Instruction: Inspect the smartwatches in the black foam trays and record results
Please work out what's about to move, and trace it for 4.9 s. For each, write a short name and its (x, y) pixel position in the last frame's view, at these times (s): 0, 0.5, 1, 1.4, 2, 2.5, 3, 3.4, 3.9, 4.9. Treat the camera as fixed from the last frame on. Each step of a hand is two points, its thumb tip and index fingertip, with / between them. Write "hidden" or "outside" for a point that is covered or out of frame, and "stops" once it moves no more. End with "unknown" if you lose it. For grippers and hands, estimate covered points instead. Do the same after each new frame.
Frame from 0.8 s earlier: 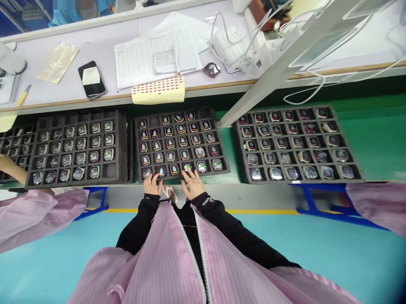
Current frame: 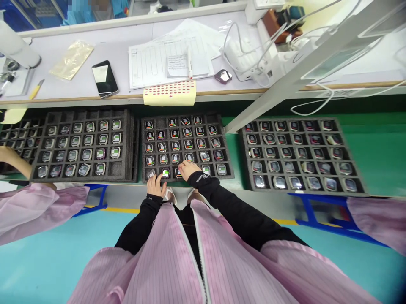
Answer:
smartwatch with orange-rimmed case: (178, 173) (179, 173) (173, 166) stops
left hand: (165, 183)/(161, 175) (164, 183)/(163, 176) (164, 183)/(161, 176) (163, 182)/(159, 175) (158, 177)/(156, 170) stops
right hand: (179, 169)/(180, 168) (180, 168)/(178, 169) (175, 161)/(172, 161) (200, 161)/(196, 158) (202, 175)/(202, 166) (224, 165)/(223, 159) (225, 160)/(221, 154) (214, 163)/(208, 157) (208, 164)/(202, 157) (179, 175)/(173, 167)

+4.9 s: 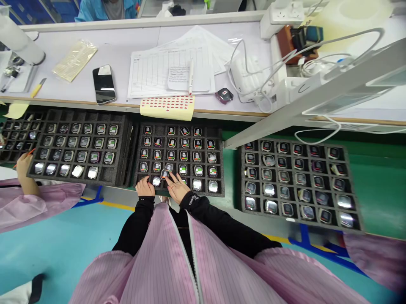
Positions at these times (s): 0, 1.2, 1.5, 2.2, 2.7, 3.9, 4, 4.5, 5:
smartwatch with orange-rimmed case: (165, 175) (168, 182) stops
smartwatch with orange-rimmed case: (157, 166) (157, 166) (157, 166) (155, 168) (158, 168) (178, 174) stops
left hand: (149, 184)/(148, 177) (149, 183)/(146, 176) (147, 179)/(143, 170) (148, 180)/(144, 170) (148, 180)/(143, 170) (147, 179)/(147, 175) stops
right hand: (169, 187)/(165, 177) (170, 177)/(167, 170) (168, 178)/(166, 170) (157, 166)/(158, 165) (161, 164)/(160, 165) (215, 164)/(217, 156) (213, 164)/(214, 157) (200, 163)/(197, 157) (211, 151)/(208, 144)

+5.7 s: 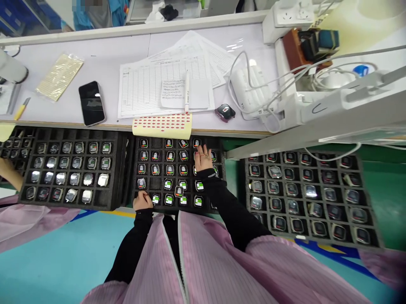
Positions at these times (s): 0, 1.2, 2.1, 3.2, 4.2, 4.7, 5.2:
right hand: (196, 154)/(196, 147) (165, 159)/(169, 145) (180, 154)/(188, 140) (172, 170)/(172, 155) (150, 171)/(148, 157) (146, 170)/(146, 157) (145, 171)/(145, 158)

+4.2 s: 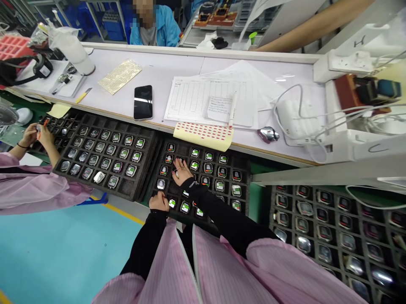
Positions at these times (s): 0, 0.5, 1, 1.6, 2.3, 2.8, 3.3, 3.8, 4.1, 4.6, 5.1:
left hand: (163, 198)/(163, 197) (163, 198)/(164, 197) (163, 198)/(164, 197) (163, 199)/(164, 197) (164, 199)/(163, 197) (163, 198)/(161, 188) (164, 199)/(160, 186) (163, 198)/(162, 190) (163, 198)/(161, 188) stops
right hand: (173, 172)/(175, 159) (170, 171)/(173, 158) (168, 171)/(170, 159) (170, 158)/(174, 146) (174, 196)/(174, 181) (174, 193)/(181, 176) (166, 188)/(170, 173) (168, 193)/(172, 178) (170, 198)/(172, 185) (171, 197)/(171, 185) unknown

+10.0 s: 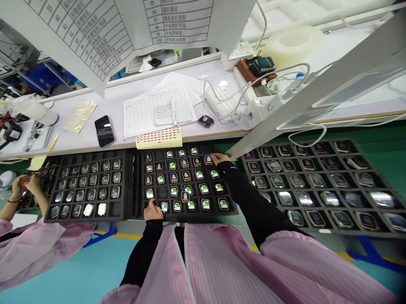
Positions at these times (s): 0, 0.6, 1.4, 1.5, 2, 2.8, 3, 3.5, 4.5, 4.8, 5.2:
smartwatch with orange-rimmed case: (208, 160) (195, 179) (195, 179) (195, 179) (195, 179) (195, 179) (195, 179) (195, 179) (195, 179) hidden hidden
smartwatch with orange-rimmed case: (197, 161) (197, 161) (183, 178) (180, 183) (181, 183) (181, 183) (181, 183) (181, 183) (181, 183) hidden hidden
smartwatch with orange-rimmed case: (187, 176) (187, 176) (186, 175) (186, 175) (186, 175) (185, 172) (179, 168) (179, 169) (179, 169) hidden hidden
smartwatch with orange-rimmed case: (174, 177) (174, 177) (174, 177) (174, 177) (174, 177) (174, 177) (175, 178) (168, 183) stops
smartwatch with square dark face: (185, 163) (185, 163) (185, 163) (185, 163) (185, 163) (185, 163) (185, 163) (184, 162) (192, 161) (192, 167) (192, 167)
left hand: (155, 206)/(153, 200) (155, 207)/(153, 200) (155, 207)/(153, 200) (155, 207)/(153, 200) (158, 197)/(159, 190) (174, 185)/(173, 172) (175, 185)/(175, 173) (169, 189)/(167, 178) (151, 208)/(154, 205) (154, 209)/(156, 207) (155, 211)/(156, 208)
right hand: (211, 156)/(211, 157) (202, 159)/(202, 160) (183, 173)/(184, 175) (180, 177)/(181, 178) (186, 170)/(188, 172) (184, 168)/(183, 169) (180, 164)/(178, 165) (189, 158)/(187, 159) (189, 160)/(187, 158) (166, 171)/(162, 160) (165, 178)/(161, 166)

